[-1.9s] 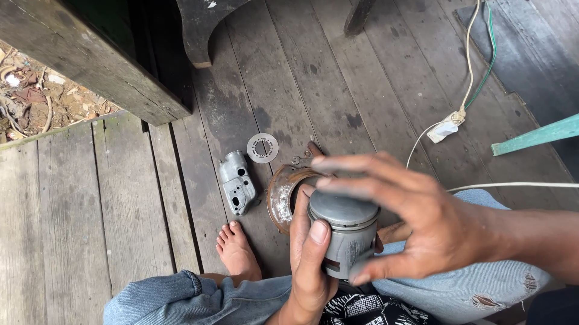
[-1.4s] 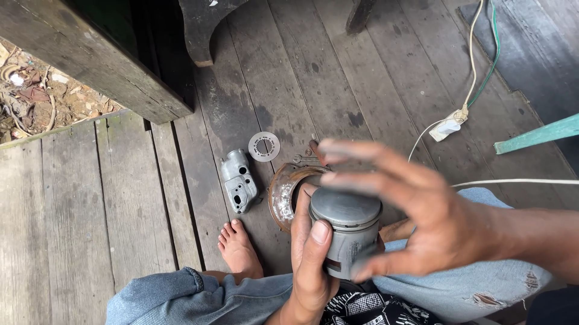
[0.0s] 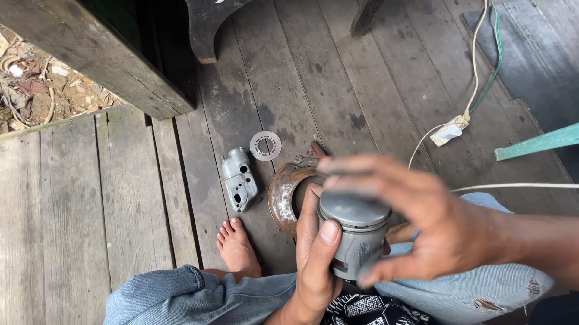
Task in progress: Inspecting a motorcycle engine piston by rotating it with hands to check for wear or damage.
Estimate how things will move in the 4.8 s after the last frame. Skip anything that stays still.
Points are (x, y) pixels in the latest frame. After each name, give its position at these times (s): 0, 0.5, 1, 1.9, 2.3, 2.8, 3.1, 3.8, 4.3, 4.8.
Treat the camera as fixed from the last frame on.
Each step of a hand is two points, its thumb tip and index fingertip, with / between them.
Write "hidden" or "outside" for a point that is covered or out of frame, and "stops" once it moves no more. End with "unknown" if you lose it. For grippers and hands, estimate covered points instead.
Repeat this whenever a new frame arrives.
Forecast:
left hand: (332, 229)/(344, 189) (330, 228)/(342, 184) (329, 226)/(341, 189) (337, 229)/(350, 198) (339, 230)/(349, 202) (342, 230)/(347, 201) (342, 230)/(346, 200) (343, 231)/(343, 199) (343, 231)/(342, 201) (341, 230)/(341, 194)
right hand: (367, 293)/(328, 190) (365, 289)/(329, 192) (364, 287)/(331, 190) (367, 265)/(341, 178) (371, 261)/(355, 153) (373, 259)/(362, 150) (370, 255)/(363, 154) (371, 255)/(354, 158) (368, 267)/(347, 159) (363, 277)/(338, 177)

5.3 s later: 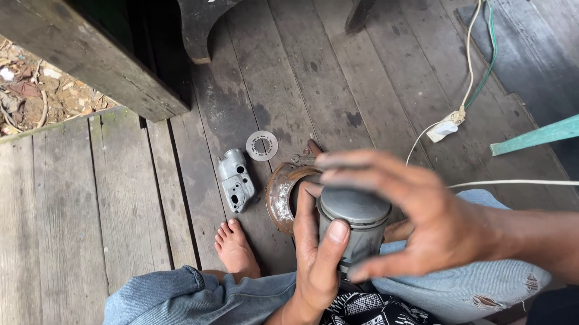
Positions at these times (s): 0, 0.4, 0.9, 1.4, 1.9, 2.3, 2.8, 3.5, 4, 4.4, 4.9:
left hand: (340, 230)/(334, 187) (341, 228)/(339, 195) (340, 228)/(342, 196) (339, 229)/(342, 197) (340, 228)/(343, 196) (342, 227)/(340, 182) (340, 227)/(341, 183) (337, 224)/(335, 171) (333, 225)/(342, 180) (330, 224)/(341, 191) (330, 221)/(341, 174)
right hand: (358, 284)/(328, 184) (359, 260)/(348, 168) (361, 257)/(347, 161) (365, 247)/(349, 160) (363, 247)/(350, 167) (357, 267)/(325, 193) (355, 276)/(324, 196) (361, 283)/(325, 192) (363, 280)/(329, 196) (363, 286)/(326, 194) (367, 289)/(326, 195)

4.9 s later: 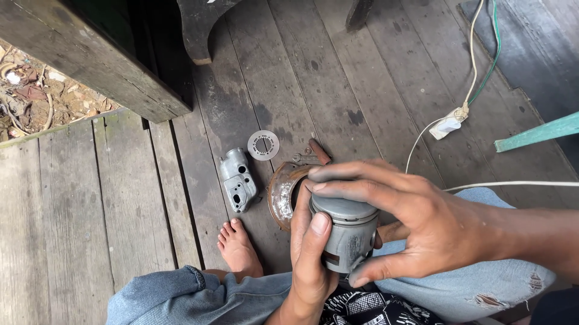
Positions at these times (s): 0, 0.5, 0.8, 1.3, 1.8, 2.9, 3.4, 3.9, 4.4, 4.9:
left hand: (325, 219)/(337, 172) (318, 218)/(335, 173) (313, 217)/(333, 188) (311, 217)/(332, 193) (317, 221)/(334, 175) (316, 216)/(341, 184) (311, 220)/(340, 193) (314, 222)/(342, 191) (313, 224)/(339, 198) (313, 221)/(338, 199)
right hand: (364, 287)/(320, 194) (358, 286)/(317, 188) (354, 267)/(319, 187) (353, 253)/(319, 190) (359, 251)/(319, 197) (363, 256)/(319, 195) (372, 275)/(320, 201) (374, 285)/(318, 203) (373, 276)/(319, 206) (369, 266)/(322, 205)

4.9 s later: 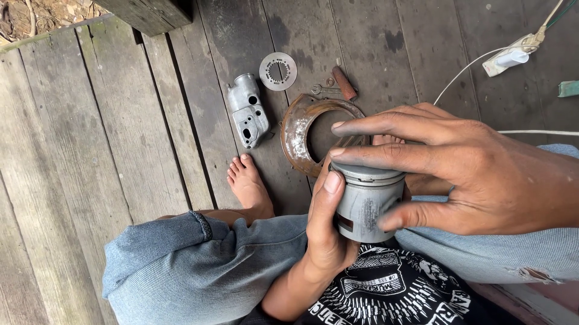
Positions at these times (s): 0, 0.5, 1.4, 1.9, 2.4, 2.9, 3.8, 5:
right hand: (397, 232)/(348, 162) (394, 225)/(350, 159) (395, 220)/(348, 157) (394, 223)/(348, 158) (392, 222)/(347, 158) (394, 223)/(347, 157) (396, 234)/(345, 160) (394, 206)/(348, 155)

